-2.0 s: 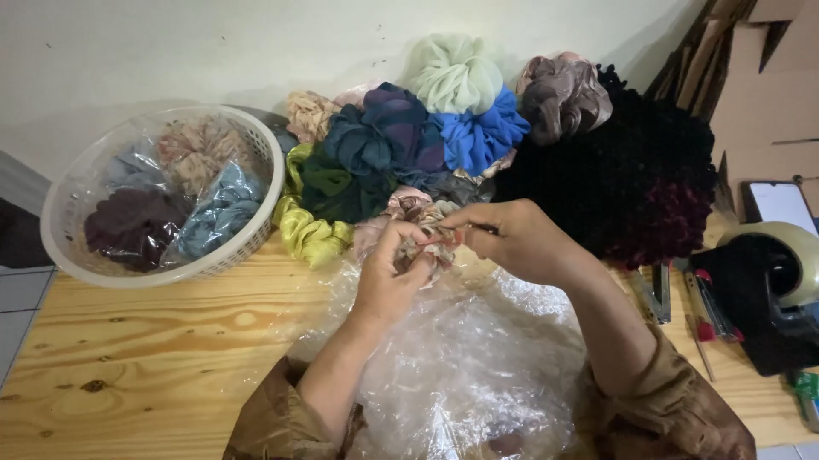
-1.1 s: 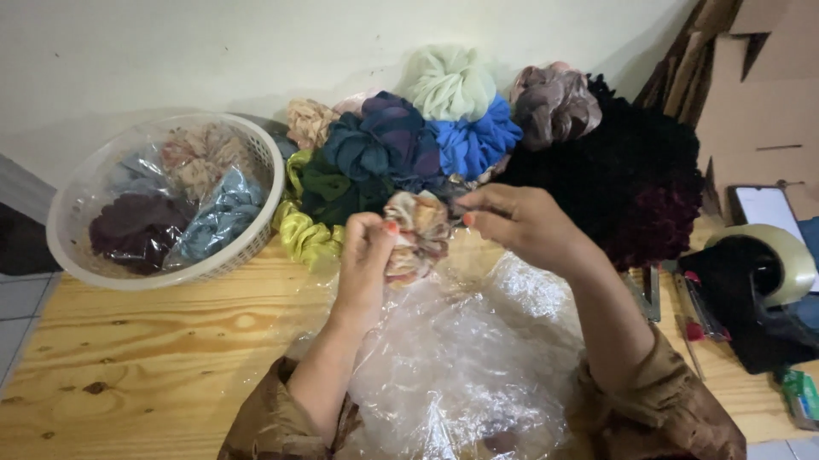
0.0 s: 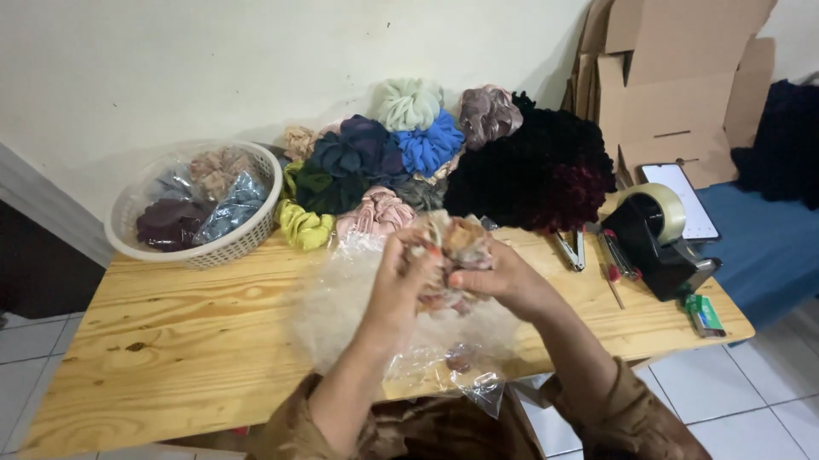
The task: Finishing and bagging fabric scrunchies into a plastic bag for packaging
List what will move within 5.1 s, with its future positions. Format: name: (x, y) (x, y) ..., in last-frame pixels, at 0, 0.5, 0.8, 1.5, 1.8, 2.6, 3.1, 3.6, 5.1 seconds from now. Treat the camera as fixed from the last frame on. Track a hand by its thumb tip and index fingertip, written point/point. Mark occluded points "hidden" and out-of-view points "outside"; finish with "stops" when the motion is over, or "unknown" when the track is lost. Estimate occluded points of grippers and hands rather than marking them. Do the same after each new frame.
cream and orange floral scrunchie: (450, 262) (532, 331) (521, 360) (394, 374) (405, 400) (449, 344) (403, 354) (389, 364) (391, 290)
clear plastic bag: (365, 307) (365, 307) (367, 320) (351, 306) (355, 325) (355, 328) (339, 337) (333, 342) (358, 349)
left hand: (437, 245)/(427, 236) (337, 329)/(310, 298) (328, 319)/(329, 326) (372, 333)/(362, 330) (320, 326)/(324, 288) (314, 320)/(304, 333) (343, 330)/(320, 338) (342, 329)/(330, 334) (363, 323)/(349, 318)
right hand: (435, 283)/(430, 241) (530, 339)/(520, 311) (519, 374)/(512, 335) (393, 386)/(380, 320) (415, 429)/(372, 369) (457, 360)/(427, 312) (428, 370)/(391, 323) (406, 378)/(353, 328) (388, 344)/(373, 292)

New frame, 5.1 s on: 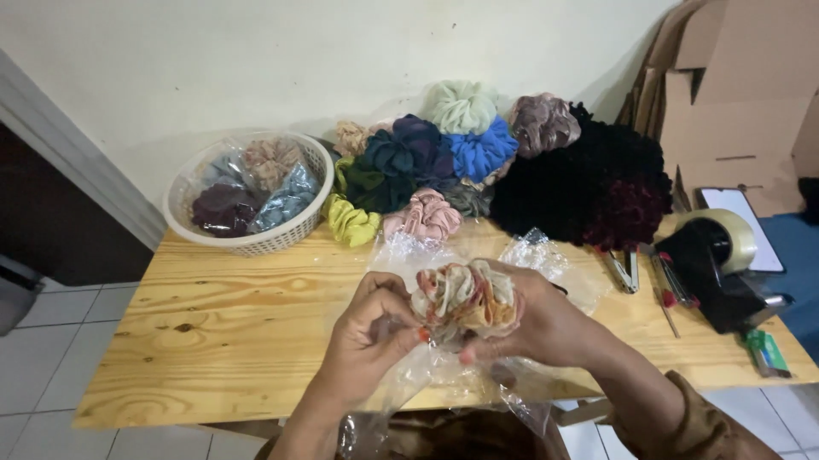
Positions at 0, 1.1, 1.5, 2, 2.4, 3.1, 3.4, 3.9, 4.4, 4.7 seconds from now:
cream and orange floral scrunchie: (463, 303) (425, 303) (423, 274) (417, 238) (416, 247) (430, 296) (421, 319) (396, 341) (407, 373) (408, 369)
clear plastic bag: (435, 364) (420, 351) (425, 315) (418, 281) (416, 279) (425, 290) (420, 308) (404, 319) (414, 362) (423, 349)
left hand: (425, 333)/(412, 327) (415, 326)/(411, 300) (418, 283)/(415, 260) (417, 233)/(405, 228) (399, 219)/(403, 227) (412, 275)/(402, 245) (427, 295)/(416, 267) (387, 305)/(387, 283) (415, 411)/(392, 314) (406, 384)/(409, 346)
right hand: (460, 359)/(441, 302) (443, 362)/(424, 239) (458, 273)/(424, 242) (433, 259)/(411, 213) (439, 247)/(417, 215) (447, 230)/(425, 227) (427, 266)/(420, 272) (454, 228)/(439, 224) (438, 350)/(442, 355) (475, 278)/(470, 281)

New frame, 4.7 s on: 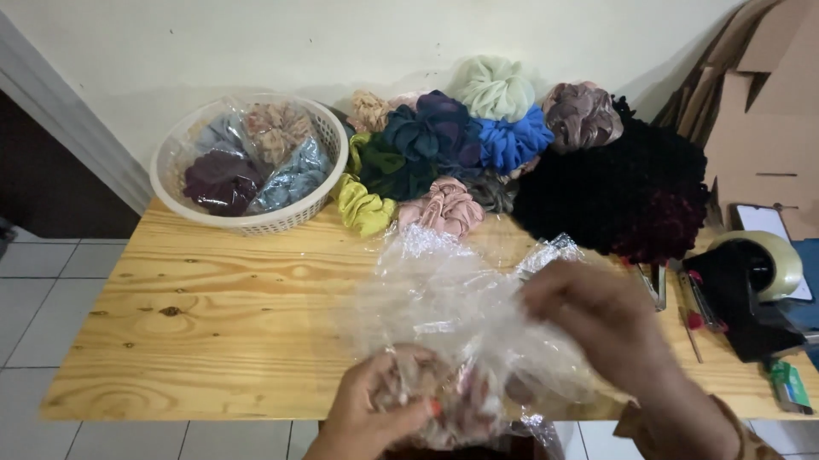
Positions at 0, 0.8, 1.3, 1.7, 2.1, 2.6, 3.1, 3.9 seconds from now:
cream and orange floral scrunchie: (438, 397) (427, 385) (454, 378) (455, 362) (469, 367) (470, 366) (439, 319) (487, 367)
clear plastic bag: (456, 376) (427, 380) (455, 369) (466, 347) (478, 351) (471, 348) (440, 306) (487, 358)
left hand: (429, 408)/(432, 363) (437, 391)/(436, 342) (452, 392)/(448, 325) (455, 355)/(443, 321) (473, 376)/(467, 341) (468, 368)/(461, 338) (425, 318)/(413, 290) (435, 329)/(447, 302)
right hand: (529, 305)/(523, 308) (458, 395)/(401, 302) (463, 310)/(467, 311) (506, 292)/(506, 294) (519, 292)/(491, 291) (542, 244)/(514, 254) (567, 236)/(556, 183) (504, 315)/(479, 300)

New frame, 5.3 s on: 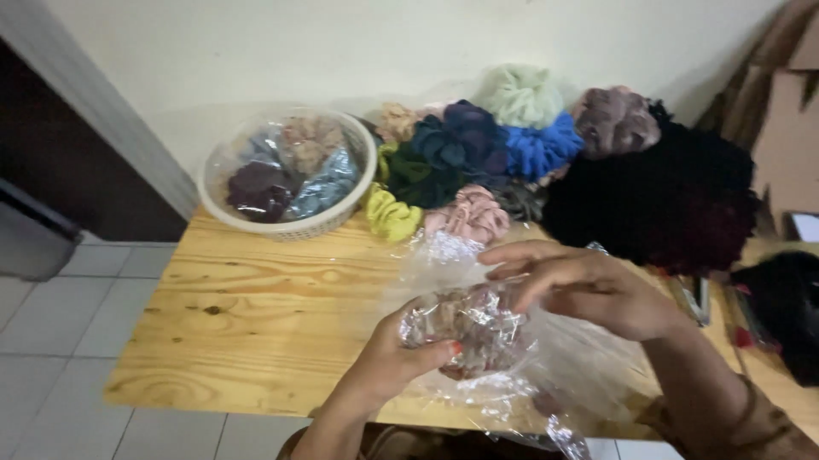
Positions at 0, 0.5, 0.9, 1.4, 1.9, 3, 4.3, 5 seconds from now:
cream and orange floral scrunchie: (466, 332) (273, 174) (248, 149) (247, 142) (251, 146) stops
black thread snips: (579, 300) (579, 300) (579, 300) (579, 300) (584, 305) (542, 183) (508, 229) (490, 229)
clear plastic bag: (466, 330) (274, 174) (247, 147) (246, 140) (251, 145) stops
pink satin scrunchie: (467, 216) (467, 216) (467, 216) (467, 216) (467, 216) (465, 184) (491, 213) (485, 214)
left hand: (458, 347)/(452, 305) (282, 201)/(254, 176) (229, 169)/(230, 132) (285, 177)/(261, 139) (300, 155)/(269, 125) (446, 169)/(443, 184) (478, 224)/(477, 205) (472, 202)/(475, 215)
right hand: (540, 299)/(516, 315) (536, 310)/(512, 291) (563, 333)/(542, 337) (559, 320)/(541, 319) (604, 294)/(595, 294) (552, 196)/(555, 168) (512, 224)/(491, 219) (497, 216)/(475, 198)

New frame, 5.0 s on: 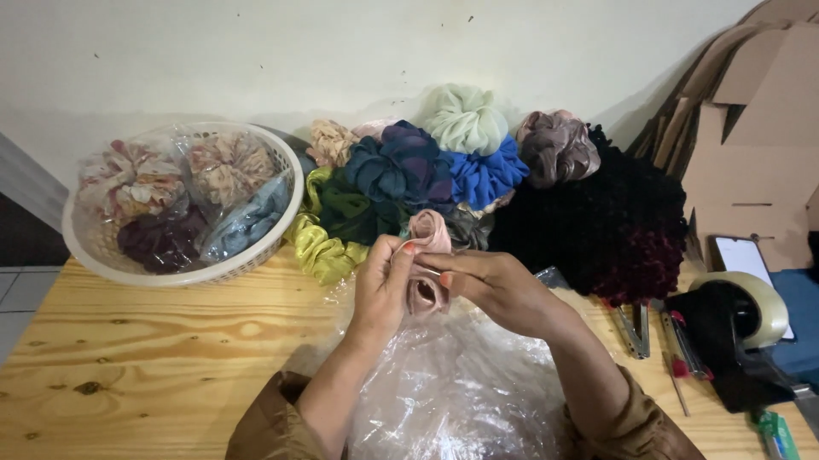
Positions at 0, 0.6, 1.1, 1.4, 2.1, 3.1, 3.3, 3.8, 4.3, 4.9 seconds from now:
black thread snips: (433, 271) (467, 270) (460, 276) (468, 283) (460, 266) (463, 270) (465, 267) (467, 263) (454, 264) (464, 259)
left hand: (411, 246)/(416, 259) (414, 255)/(413, 247) (429, 262)/(414, 243) (426, 263)/(409, 255) (418, 266)/(418, 258) (419, 267)/(415, 259) (416, 268)/(416, 256) (421, 270)/(417, 261) (428, 268)/(415, 273) (429, 287)/(434, 273)
right hand: (437, 273)/(412, 249) (448, 274)/(424, 255) (443, 285)/(424, 268) (452, 301)/(429, 280) (465, 277)/(440, 257) (461, 275)/(432, 260) (460, 271)/(430, 252) (467, 266)/(438, 249) (467, 267)/(432, 249) (467, 261)/(439, 246)

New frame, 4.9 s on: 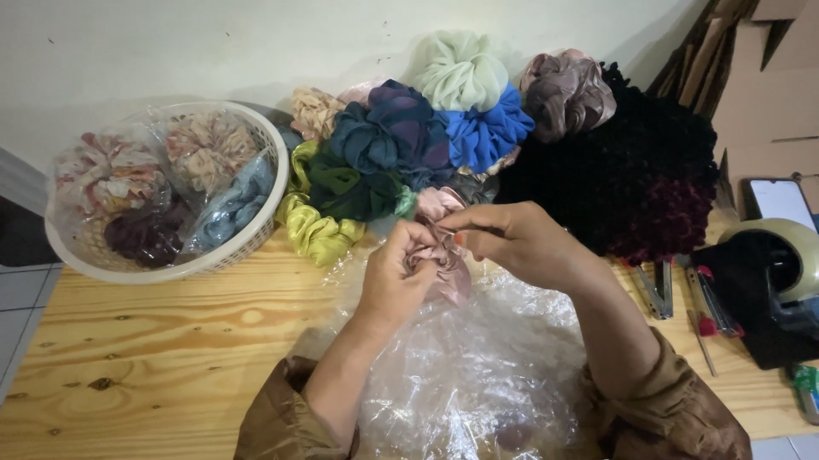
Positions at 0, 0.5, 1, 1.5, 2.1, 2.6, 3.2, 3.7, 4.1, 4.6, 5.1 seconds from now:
left hand: (429, 261)/(432, 246) (442, 263)/(431, 248) (430, 251)/(422, 243) (430, 257)/(408, 196) (428, 244)/(413, 237) (421, 239)/(409, 220) (430, 239)/(412, 238) (423, 237)/(412, 246) (412, 236)/(412, 237) (422, 248)/(431, 250) (424, 243)/(428, 247)
right hand: (464, 233)/(432, 218) (461, 229)/(434, 212) (468, 227)/(435, 216) (472, 247)/(435, 224) (469, 247)/(433, 229) (469, 250)/(433, 231) (457, 238)/(426, 206) (457, 252)/(429, 242) (462, 229)/(440, 224) (458, 234)/(434, 227) (470, 233)/(440, 221)

